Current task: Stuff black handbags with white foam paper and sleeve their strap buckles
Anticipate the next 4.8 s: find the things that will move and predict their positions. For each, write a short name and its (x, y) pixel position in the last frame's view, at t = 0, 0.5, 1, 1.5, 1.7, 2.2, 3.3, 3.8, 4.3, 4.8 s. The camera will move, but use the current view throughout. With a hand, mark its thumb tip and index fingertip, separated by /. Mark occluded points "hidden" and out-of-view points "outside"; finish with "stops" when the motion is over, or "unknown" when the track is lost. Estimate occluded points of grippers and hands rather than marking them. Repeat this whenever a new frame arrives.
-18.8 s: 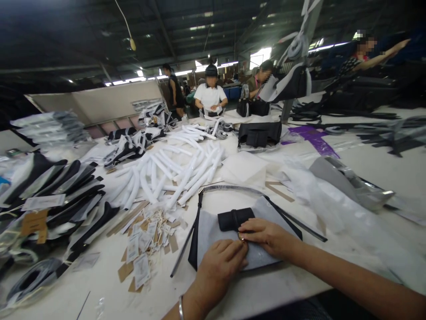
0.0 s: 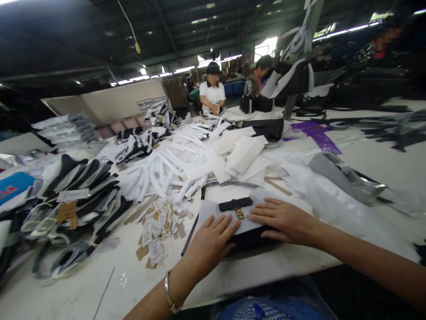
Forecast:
black handbag with gold clasp: (236, 222) (243, 227) (242, 226) (244, 226) (244, 225) (244, 226) (244, 223) (244, 223) (245, 224) (242, 225)
white rectangular foam sheet: (245, 154) (245, 154) (245, 154) (243, 155) (239, 156) (236, 224) (230, 200) (236, 224) (239, 226) (240, 228)
left hand: (231, 243)/(239, 223) (239, 259)/(246, 239) (247, 257)/(249, 238) unknown
right hand: (264, 232)/(247, 219) (266, 246)/(252, 231) (262, 229)/(252, 221) (255, 159)/(239, 154) (248, 158)/(238, 146) (239, 244)/(227, 222) (249, 212)/(231, 195) (246, 223)/(229, 211) (238, 245)/(227, 222) (245, 244)/(231, 228)

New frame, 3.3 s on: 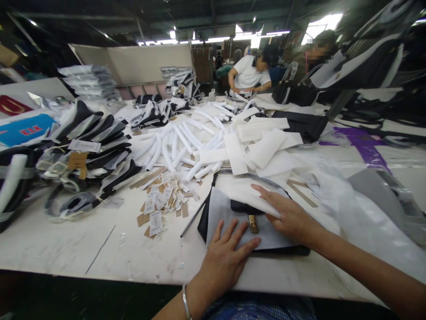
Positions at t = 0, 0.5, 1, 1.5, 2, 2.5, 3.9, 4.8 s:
white rectangular foam sheet: (250, 195) (248, 221) (253, 225) (254, 228) (251, 229) (262, 225) (256, 222) (256, 223)
white foam tube: hidden hidden hidden hidden hidden (196, 168) (274, 264) hidden
left hand: (245, 252)/(261, 240) (246, 254)/(258, 241) (245, 257)/(254, 245) (240, 256)/(254, 246) (260, 253)/(268, 225) (261, 237)/(269, 227) (251, 231)/(270, 224) (245, 238)/(268, 227)
right hand: (268, 213)/(252, 189) (259, 223)/(242, 205) (247, 244)/(238, 216) (255, 246)/(241, 223) (261, 219)/(251, 218) (210, 169)/(199, 167) (335, 255)/(313, 235) (306, 256)/(293, 240)

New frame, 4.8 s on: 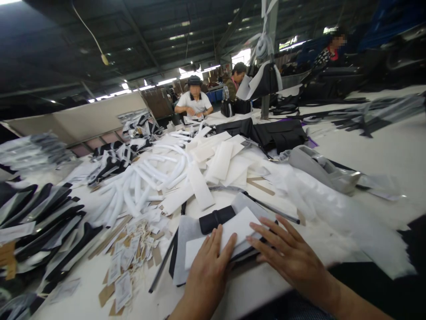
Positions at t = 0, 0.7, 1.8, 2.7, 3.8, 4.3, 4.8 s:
black handbag with gold clasp: (221, 237) (224, 242) (212, 238) (197, 219) (188, 210) (204, 225) (218, 232)
white rectangular foam sheet: (223, 237) (224, 240) (201, 237) hidden hidden (168, 243) (213, 232)
white foam tube: hidden hidden (249, 236) (202, 210) (190, 206) (219, 219) (260, 237)
left hand: (220, 258)/(233, 236) (236, 250)/(247, 232) (217, 254)/(220, 231) (191, 235)/(180, 211) (183, 231)/(169, 208) (194, 249)/(193, 217) (224, 237)/(236, 227)
right hand: (266, 250)/(249, 241) (290, 245)/(282, 230) (264, 239)/(256, 219) (266, 266)/(253, 249) (217, 228)/(216, 212) unknown

